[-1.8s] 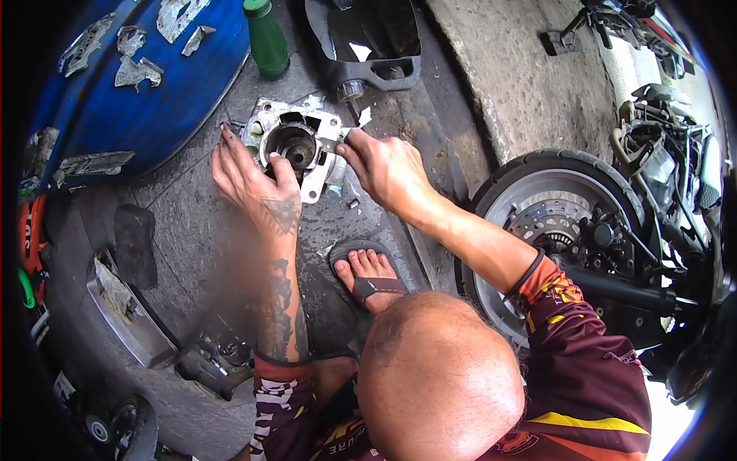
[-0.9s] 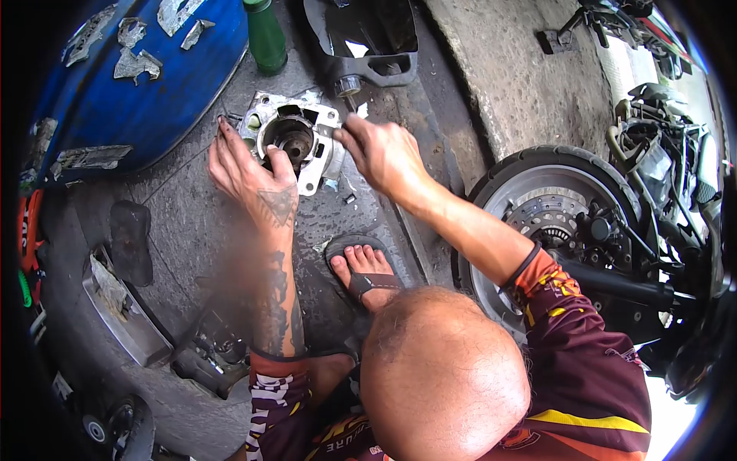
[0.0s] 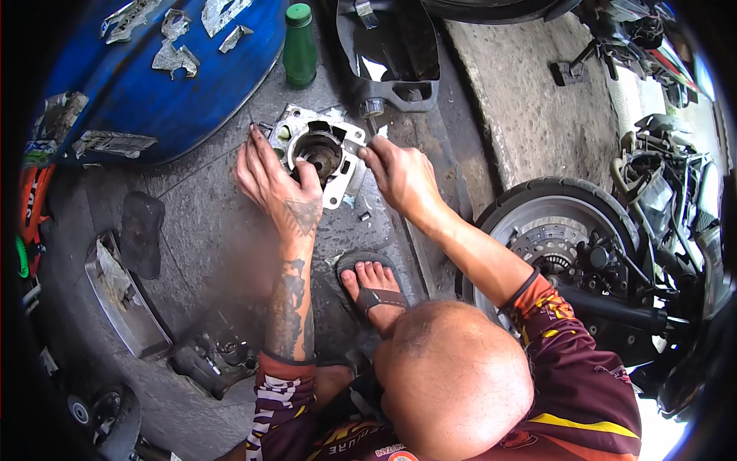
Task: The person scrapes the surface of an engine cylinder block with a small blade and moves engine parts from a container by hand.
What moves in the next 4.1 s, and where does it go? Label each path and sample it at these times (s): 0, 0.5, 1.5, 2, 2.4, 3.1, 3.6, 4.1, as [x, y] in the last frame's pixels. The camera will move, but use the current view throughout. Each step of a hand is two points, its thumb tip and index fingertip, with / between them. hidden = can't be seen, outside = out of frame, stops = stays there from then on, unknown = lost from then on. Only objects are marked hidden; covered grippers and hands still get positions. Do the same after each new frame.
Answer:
silver engine cylinder block: [317, 154] [317, 153] [297, 160] [298, 162] [283, 159] [289, 159] stops
small metal scraper blade: [352, 148] [352, 146] [382, 182] [369, 164] [339, 142] [344, 130] [345, 139] [337, 179]
left hand: [300, 157]/[253, 127] [300, 156]/[255, 125] [295, 183]/[235, 149] [333, 177]/[276, 141] [282, 159]/[266, 126] [288, 161]/[278, 129] stops
right hand: [364, 145]/[376, 149] [362, 151]/[375, 155] [394, 175]/[384, 182] [376, 166]/[385, 166] [344, 141]/[362, 143] [347, 133]/[366, 139] [350, 142]/[362, 147] [339, 179]/[355, 180]

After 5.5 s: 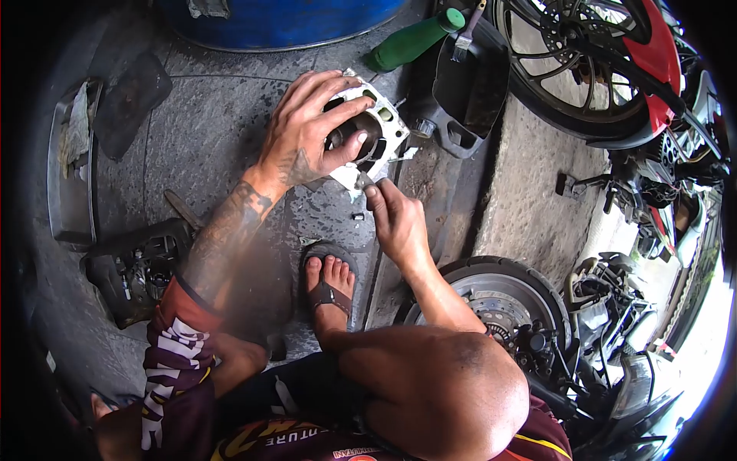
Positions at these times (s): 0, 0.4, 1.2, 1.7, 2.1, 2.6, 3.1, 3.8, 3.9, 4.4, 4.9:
small metal scraper blade: [364, 182] [377, 171] [384, 169] [388, 168] [373, 184] [366, 183] [380, 172] [385, 182] [389, 178] stops
right hand: [370, 187]/[378, 197] [386, 172]/[392, 185] [387, 175]/[395, 187] [387, 178]/[395, 191] [379, 189]/[388, 200] [372, 187]/[380, 201] [381, 178]/[384, 195] [388, 187]/[390, 204] [391, 183]/[391, 202] stops

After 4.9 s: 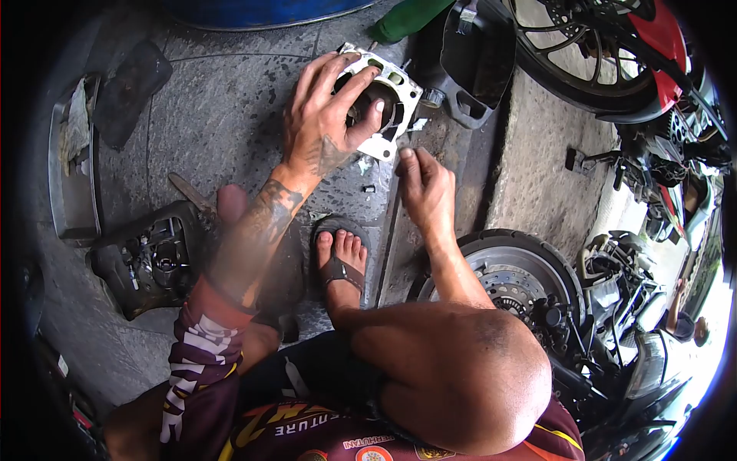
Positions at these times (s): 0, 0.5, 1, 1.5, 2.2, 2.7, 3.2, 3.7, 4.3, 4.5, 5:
silver engine cylinder block: [373, 103] [373, 102] [376, 105] [357, 98] [357, 98] [357, 98] [357, 98] [353, 103] [262, 119] [258, 120] [251, 124]
small metal scraper blade: [403, 143] [386, 150] [416, 128] hidden hidden hidden hidden [413, 108] [320, 157] [357, 154] [398, 179]
black plastic container of engine parts: [150, 259] [150, 259] [150, 259] [150, 259] [164, 253] [139, 209] [114, 218] [113, 209] stops
left hand: [378, 102]/[374, 69] [378, 102]/[374, 69] [382, 107]/[384, 71] [204, 221]/[212, 176] [140, 289]/[165, 295] [106, 241]/[124, 259] [76, 209]/[65, 208] [338, 132]/[305, 113] [242, 95]/[229, 85] [241, 101]/[219, 85] [220, 110]/[218, 97]
right hand: [404, 149]/[405, 170] [390, 158]/[395, 176] [418, 135]/[414, 152] [464, 127]/[455, 117] [424, 103]/[423, 89] [421, 104]/[416, 93] [420, 118]/[419, 104] [434, 114]/[416, 107] [323, 169]/[307, 171] [358, 162]/[341, 178] [389, 220]/[402, 217]

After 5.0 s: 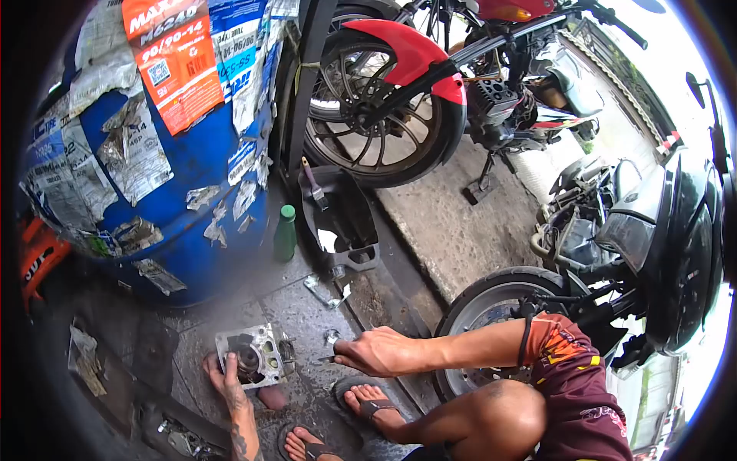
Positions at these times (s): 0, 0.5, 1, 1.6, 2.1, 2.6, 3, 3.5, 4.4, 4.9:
small metal scraper blade: [330, 340] [283, 336] [288, 359] [294, 356] [288, 359] [292, 353] [285, 360] [283, 355] [286, 345] [285, 343]
right hand: [339, 360]/[350, 354] [293, 342]/[303, 341] [294, 365]/[302, 372] [297, 363]/[303, 373] [292, 365]/[300, 375] [294, 362]/[301, 370] [290, 365]/[297, 373] [286, 360]/[296, 368] [287, 352]/[302, 361] [287, 348]/[300, 359]

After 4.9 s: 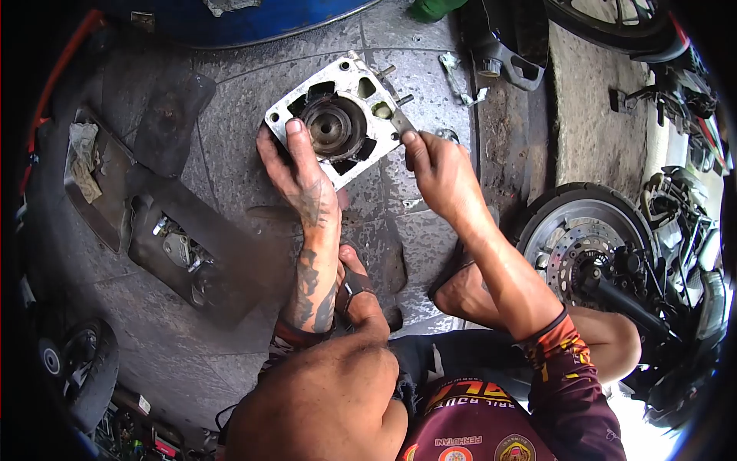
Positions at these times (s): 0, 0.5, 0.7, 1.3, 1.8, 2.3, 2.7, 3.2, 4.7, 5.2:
small metal scraper blade: [402, 123] [398, 127] [397, 130] [400, 132] [397, 135] [372, 162] [400, 138] [394, 150] [404, 147] [394, 128]
right hand: [405, 133]/[411, 156] [402, 140]/[406, 162] [402, 143]/[411, 161] [402, 143]/[412, 163] [401, 145]/[408, 168] [384, 167]/[392, 188] [403, 149]/[404, 175] [399, 162]/[400, 185] [403, 165]/[414, 181] [410, 140]/[427, 136]

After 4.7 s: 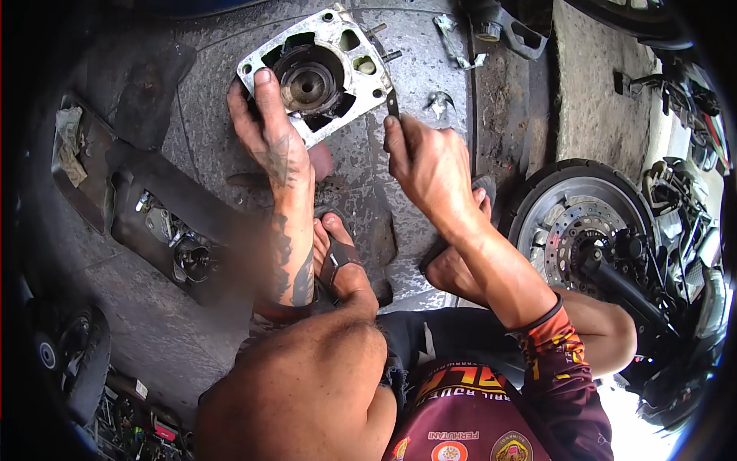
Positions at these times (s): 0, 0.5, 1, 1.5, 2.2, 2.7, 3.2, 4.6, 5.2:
silver engine cylinder block: [316, 78] [312, 78] [312, 79] [312, 79] [312, 79] [314, 79] [314, 78] [312, 51] [312, 52]
small metal scraper blade: [391, 104] [378, 80] [369, 77] [367, 96] [383, 89] [376, 102] [356, 101] [389, 51] [386, 62]
left hand: [258, 73]/[257, 66] [259, 71]/[257, 64] [260, 72]/[259, 66] [262, 73]/[259, 66] [262, 74]/[258, 67] [260, 71]/[258, 63] [262, 71]/[260, 65] [289, 5]/outside [294, 9]/outside
right hand: [389, 123]/[402, 142] [396, 92]/[415, 89] [395, 107]/[380, 79] [393, 119]/[385, 99] [399, 118]/[394, 96] [396, 124]/[388, 101] [387, 122]/[372, 104] [405, 59]/[410, 69] [398, 70]/[417, 85]

